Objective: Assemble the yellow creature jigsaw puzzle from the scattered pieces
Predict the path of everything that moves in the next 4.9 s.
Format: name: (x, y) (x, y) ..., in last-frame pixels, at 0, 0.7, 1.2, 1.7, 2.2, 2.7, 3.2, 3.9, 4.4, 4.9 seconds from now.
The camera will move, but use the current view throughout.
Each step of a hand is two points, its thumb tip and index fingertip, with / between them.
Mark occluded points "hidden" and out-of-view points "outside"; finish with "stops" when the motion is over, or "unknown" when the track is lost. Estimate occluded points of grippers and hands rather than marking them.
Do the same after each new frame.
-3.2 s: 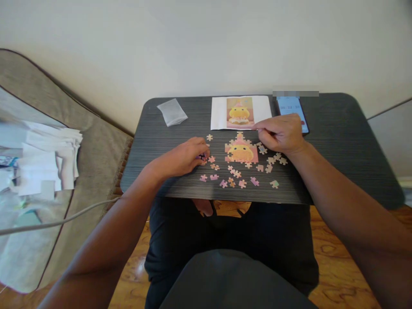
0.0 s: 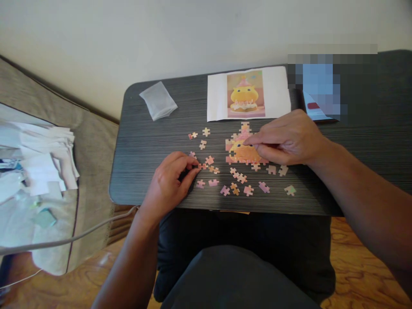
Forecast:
left hand: (196, 168)/(200, 167) (203, 177)/(205, 170) (184, 168)/(186, 158) (184, 164)/(187, 161) (189, 174)/(193, 169) (227, 197)/(231, 189) (221, 193)/(233, 188) (202, 177)/(208, 171) (191, 128)/(197, 125) (208, 132)/(209, 128)
right hand: (255, 147)/(247, 148) (257, 144)/(246, 145) (258, 144)/(247, 143) (257, 144)/(246, 142) (260, 139)/(249, 140) (270, 128)/(258, 133) (283, 114)/(268, 118) (279, 122)/(267, 127) (276, 122)/(266, 125) (279, 119)/(267, 126)

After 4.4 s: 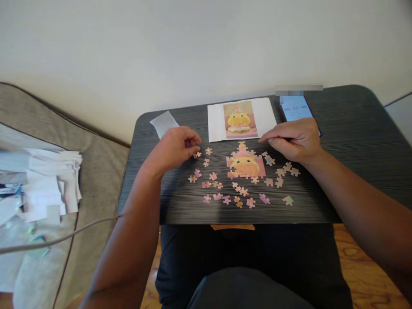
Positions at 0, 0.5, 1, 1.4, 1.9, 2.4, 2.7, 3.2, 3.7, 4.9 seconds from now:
light pink puzzle piece: (251, 203) (251, 203) (251, 203) (251, 203) (251, 203) (250, 203) (248, 200) (248, 201) (249, 201) (234, 171)
left hand: (195, 149)/(201, 146) (211, 151)/(211, 148) (211, 154)/(211, 151) (213, 155)/(212, 150) (216, 155)/(212, 150) (217, 155)/(212, 149) (217, 155)/(213, 149) (218, 155)/(212, 149) (216, 154)/(213, 149) (234, 174)/(232, 179)
right hand: (268, 142)/(260, 145) (270, 139)/(261, 146) (268, 141)/(259, 147) (267, 143)/(259, 150) (257, 196)/(256, 199) (255, 204)/(253, 206) (254, 205)/(250, 203) (253, 204)/(249, 202) (252, 203)/(249, 203) (237, 178)/(238, 165)

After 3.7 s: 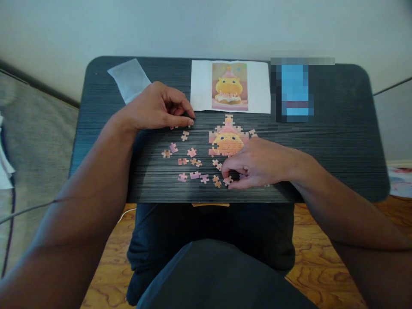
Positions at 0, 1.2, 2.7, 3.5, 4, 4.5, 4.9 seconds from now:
light pink puzzle piece: (228, 180) (216, 148) (215, 138) (208, 168) stops
left hand: (196, 126)/(193, 120) (215, 151)/(212, 157) (219, 145)/(213, 146) (204, 167)/(202, 171) (203, 168)/(200, 173) (204, 165)/(202, 169) (208, 161)/(204, 164)
right hand: (231, 183)/(228, 182) (218, 156)/(221, 142) (222, 142)/(220, 141) (227, 151)/(226, 155) (222, 186)/(219, 177) (222, 183)/(221, 179) (228, 174)/(223, 167)

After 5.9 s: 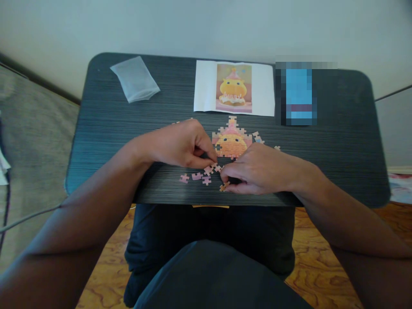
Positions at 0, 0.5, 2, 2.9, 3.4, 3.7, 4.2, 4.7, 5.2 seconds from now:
orange puzzle piece: (223, 186) (222, 185) (224, 161) (219, 152) (216, 149) stops
left hand: (214, 164)/(216, 172) (213, 171)/(213, 176) (221, 177)/(215, 169) (216, 152)/(208, 156) (209, 148)/(209, 150) unknown
right hand: (229, 185)/(228, 182) (227, 184)/(227, 182) (230, 165)/(229, 160) (228, 157)/(230, 149) (232, 153)/(228, 145) (231, 152)/(226, 145) (227, 147)/(227, 145) (226, 149)/(226, 146) (226, 150)/(227, 149)

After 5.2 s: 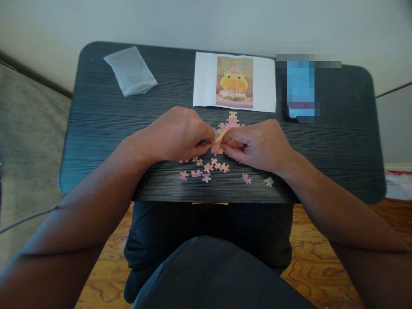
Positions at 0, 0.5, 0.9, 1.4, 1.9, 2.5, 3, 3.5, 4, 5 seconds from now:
orange puzzle piece: (217, 143) (217, 143) (217, 143) (218, 140) (220, 132) (225, 127) (230, 125) (232, 128) (232, 149) (231, 179)
left hand: (205, 143)/(200, 150) (205, 143)/(201, 149) (204, 142)/(202, 149) (206, 140)/(207, 144) (206, 130)/(210, 133) (215, 127)/(219, 128) (227, 128)/(225, 133) (230, 132)/(228, 134) unknown
right hand: (226, 146)/(227, 146) (225, 147)/(225, 144) (226, 146)/(225, 144) (226, 146)/(225, 142) (226, 137)/(227, 134) (227, 131)/(230, 138) (229, 133)/(234, 138) (228, 137)/(231, 140) (270, 91)/(254, 110) (293, 81)/(276, 97)

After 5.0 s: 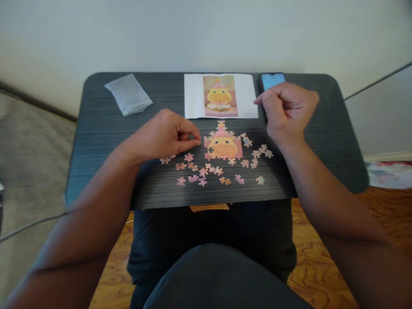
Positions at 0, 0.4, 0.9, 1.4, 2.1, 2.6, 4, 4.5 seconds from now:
reddish-pink and orange puzzle piece: (180, 167) (180, 167) (180, 167) (180, 167) (183, 164) (192, 157) (206, 145) (207, 148)
left hand: (200, 145)/(200, 148) (183, 157)/(184, 153) (181, 164)/(179, 163) (180, 169)/(179, 163) (177, 165)/(181, 162) (192, 158)/(190, 157) (203, 147)/(204, 142) (200, 151)/(205, 151)
right hand: (263, 93)/(253, 107) (256, 101)/(248, 109) (256, 103)/(249, 110) (256, 103)/(248, 110) (253, 101)/(248, 112) (245, 109)/(243, 117) (217, 147)/(215, 145) (217, 153)/(215, 153)

